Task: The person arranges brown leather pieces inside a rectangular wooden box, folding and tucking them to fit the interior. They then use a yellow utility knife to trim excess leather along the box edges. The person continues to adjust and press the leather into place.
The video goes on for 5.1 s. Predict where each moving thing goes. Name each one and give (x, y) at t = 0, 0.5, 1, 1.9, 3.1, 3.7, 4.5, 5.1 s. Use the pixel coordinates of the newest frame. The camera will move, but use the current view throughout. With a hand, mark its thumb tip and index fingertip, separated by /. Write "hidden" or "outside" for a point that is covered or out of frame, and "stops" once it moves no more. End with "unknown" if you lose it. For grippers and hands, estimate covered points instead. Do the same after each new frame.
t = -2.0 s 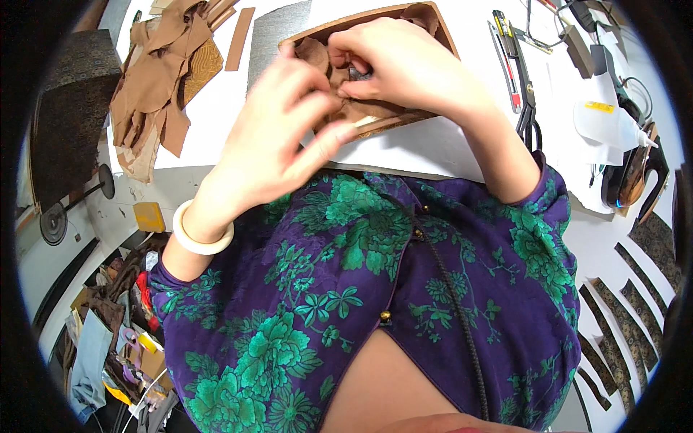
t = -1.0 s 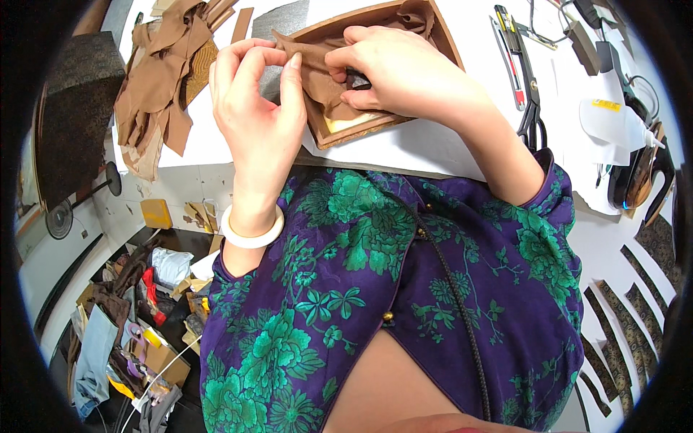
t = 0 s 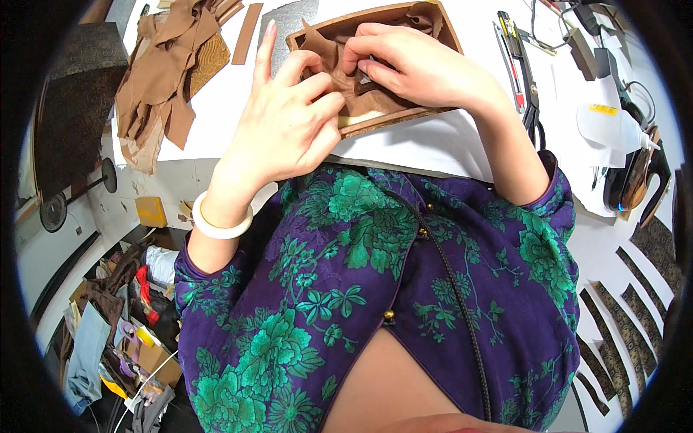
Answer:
rectangular wooden box: (377, 68) (388, 70) (403, 77) (399, 89) (401, 85) (401, 86) (397, 85) (395, 84)
brown leather lining piece: (368, 82) (375, 78) (400, 84) (390, 90) (395, 92) (395, 93) (393, 88) (387, 86)
dark gray stone: (375, 74) (381, 80) (395, 86) hidden (396, 88) (398, 86) (396, 85) (386, 87)
left hand: (337, 118)/(330, 103) (338, 134)/(327, 101) (364, 109)/(333, 87) (347, 68)/(336, 64) (330, 61)/(318, 15) (374, 127)/(353, 89) (388, 154)/(335, 112) (391, 149)/(340, 99)
right hand: (358, 74)/(351, 63) (373, 76)/(367, 63) (357, 30)/(350, 6) (371, 109)/(372, 99) (352, 43)/(318, 0) (347, 32)/(331, 11) (338, 24)/(345, 6) (393, 71)/(369, 62)

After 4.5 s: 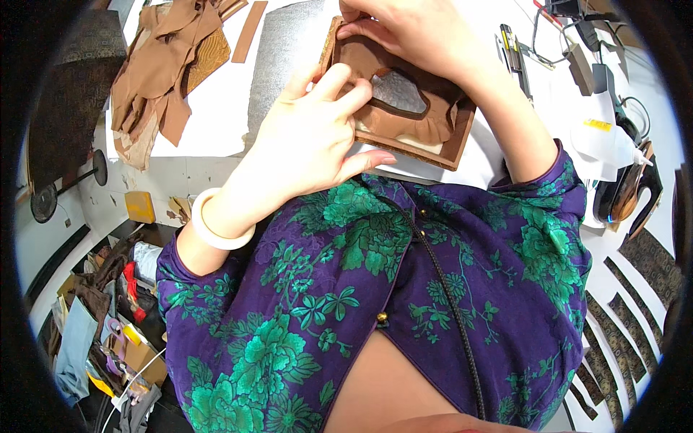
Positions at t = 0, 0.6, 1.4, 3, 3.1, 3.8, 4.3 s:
left hand: (385, 161)/(334, 116) (388, 157)/(340, 104) (387, 158)/(334, 115) (373, 100)/(361, 69) (369, 96)/(361, 69) (348, 59)/(352, 51) (366, 64)/(369, 47)
right hand: (345, 28)/(354, 11) (396, 80)/(373, 69) (421, 74)/(395, 48) (415, 90)/(411, 59) (415, 88)/(411, 58) (404, 53)/(400, 38) (393, 62)/(395, 48)

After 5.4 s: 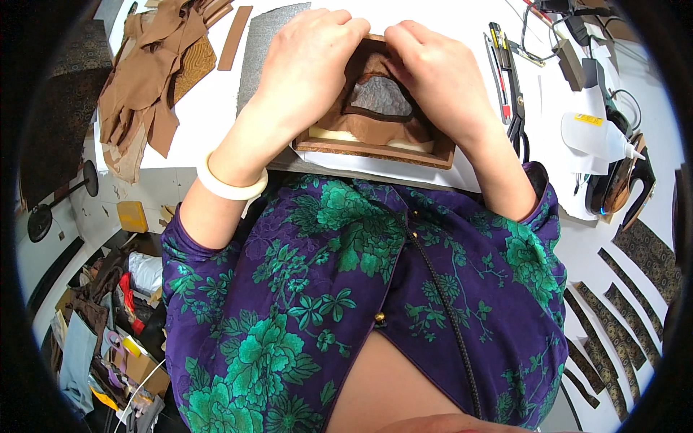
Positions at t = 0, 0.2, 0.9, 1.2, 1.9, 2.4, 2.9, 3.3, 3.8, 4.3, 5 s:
dark gray stone: (380, 97) (381, 97) (380, 97) (381, 96) (381, 96) (379, 95) (379, 96) (378, 94) (377, 93) (380, 91) (406, 3)
left hand: (336, 46)/(346, 37) (335, 49)/(350, 43) (328, 64)/(346, 53) (330, 63)/(346, 50) (321, 71)/(334, 45) (325, 78)/(335, 55) (310, 94)/(324, 65) (310, 89)/(319, 64) (320, 96)/(324, 67) stops
right hand: (386, 58)/(392, 44) (396, 58)/(408, 33) (384, 55)/(397, 29) (373, 53)/(389, 31) (409, 55)/(415, 35) (370, 113)/(370, 73) (371, 112)/(371, 72) (370, 111)/(371, 70) (371, 111)/(372, 69) (378, 106)/(380, 63) (397, 12)/outside

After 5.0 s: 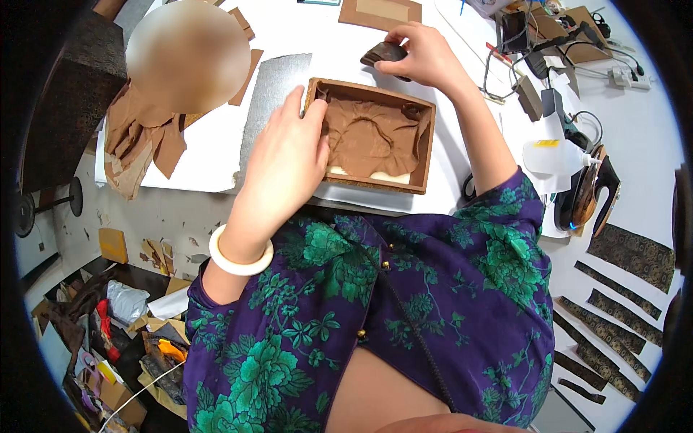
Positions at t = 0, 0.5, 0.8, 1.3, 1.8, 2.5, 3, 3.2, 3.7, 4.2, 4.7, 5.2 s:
yellow-handled mini iron: hidden hidden hidden hidden outside (493, 35) (439, 87) (414, 113) (386, 115) (381, 118) (379, 129) (386, 136)
left hand: (319, 137)/(320, 108) (361, 176)/(347, 148) (365, 184)/(347, 153) (366, 192)/(346, 156) (368, 193)/(353, 151) (306, 158)/(308, 142) (340, 165)/(328, 138) (334, 159)/(324, 132) (333, 157)/(315, 132) (329, 170)/(314, 152) (336, 176)/(307, 157) (338, 182)/(307, 164)
right hand: (379, 66)/(391, 43) (391, 110)/(389, 104) (376, 141)/(381, 135) (364, 151)/(363, 145) (410, 79)/(395, 67) unknown

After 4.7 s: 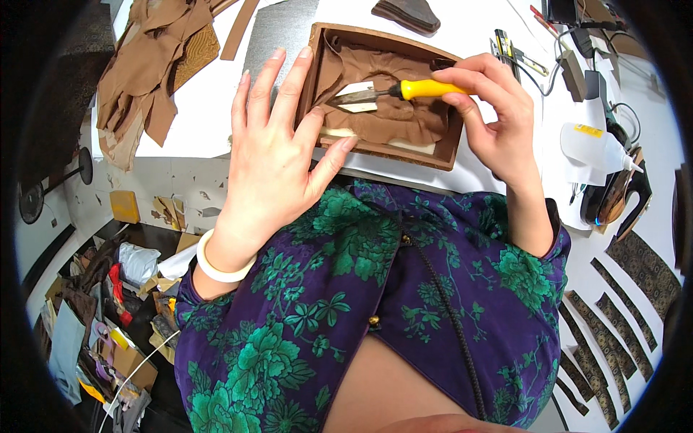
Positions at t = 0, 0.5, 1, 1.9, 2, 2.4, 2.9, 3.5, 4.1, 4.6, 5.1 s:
yellow-handled mini iron: (402, 90) (411, 100) (408, 103) (439, 96) (441, 96) (449, 100) (442, 102) (432, 111) (437, 116) (506, 92) (422, 81)
left hand: (347, 141)/(313, 116) (349, 148)/(313, 124) (352, 149)/(310, 131) (358, 174)/(337, 134) (364, 178)/(340, 134) (361, 181)/(343, 131) (350, 183)/(337, 133) (348, 180)/(332, 135) (323, 81)/(322, 63) (353, 46)/(344, 30) (354, 50)/(342, 42)
right hand: (447, 94)/(440, 76) (454, 103)/(448, 86) (452, 107)/(447, 90) (481, 103)/(473, 86) (483, 103)/(476, 86) (478, 106)/(477, 90) (470, 108)/(465, 89) (464, 114)/(455, 97) (474, 116)/(467, 101) (527, 110)/(528, 89) (457, 82)/(451, 64)

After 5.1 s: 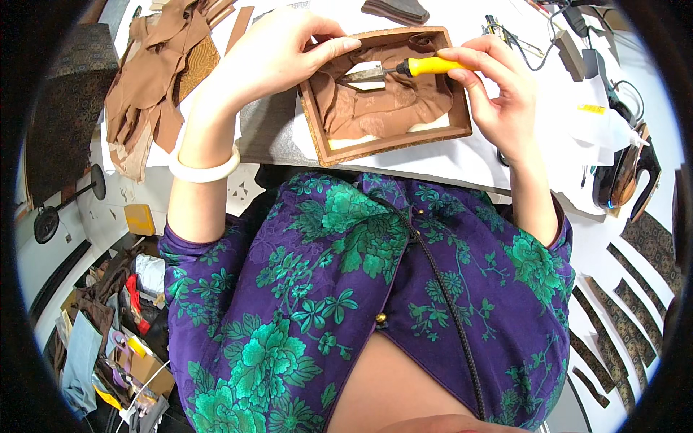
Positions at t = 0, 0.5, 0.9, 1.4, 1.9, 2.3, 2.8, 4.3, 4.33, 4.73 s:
rectangular wooden box: (382, 94) (382, 95) (383, 94) (382, 99) (379, 101) (372, 100) (372, 103) (368, 116) stops
brown leather lining piece: (381, 92) (381, 92) (382, 92) (378, 99) (375, 100) (368, 99) (373, 105) (367, 121) stops
yellow-handled mini iron: (410, 67) (414, 62) (416, 61) (432, 70) (434, 72) (444, 75) (411, 76) (412, 106) (410, 105) (404, 93)
left hand: (348, 48)/(337, 42) (347, 49)/(337, 42) (349, 49)/(339, 43) (327, 82)/(316, 83) (341, 43)/(334, 44) (360, 41)/(347, 30) (316, 76)/(283, 43) (331, 66)/(330, 52) (331, 65)/(329, 53) (330, 59)/(328, 50)
right hand: (452, 69)/(443, 52) (456, 67)/(448, 48) (459, 66)/(451, 48) (476, 74)/(467, 56) (475, 75)/(467, 57) (484, 85)/(476, 67) (455, 78)/(445, 59) (441, 121)/(444, 99) (441, 121)/(443, 98) (430, 110)/(437, 91)

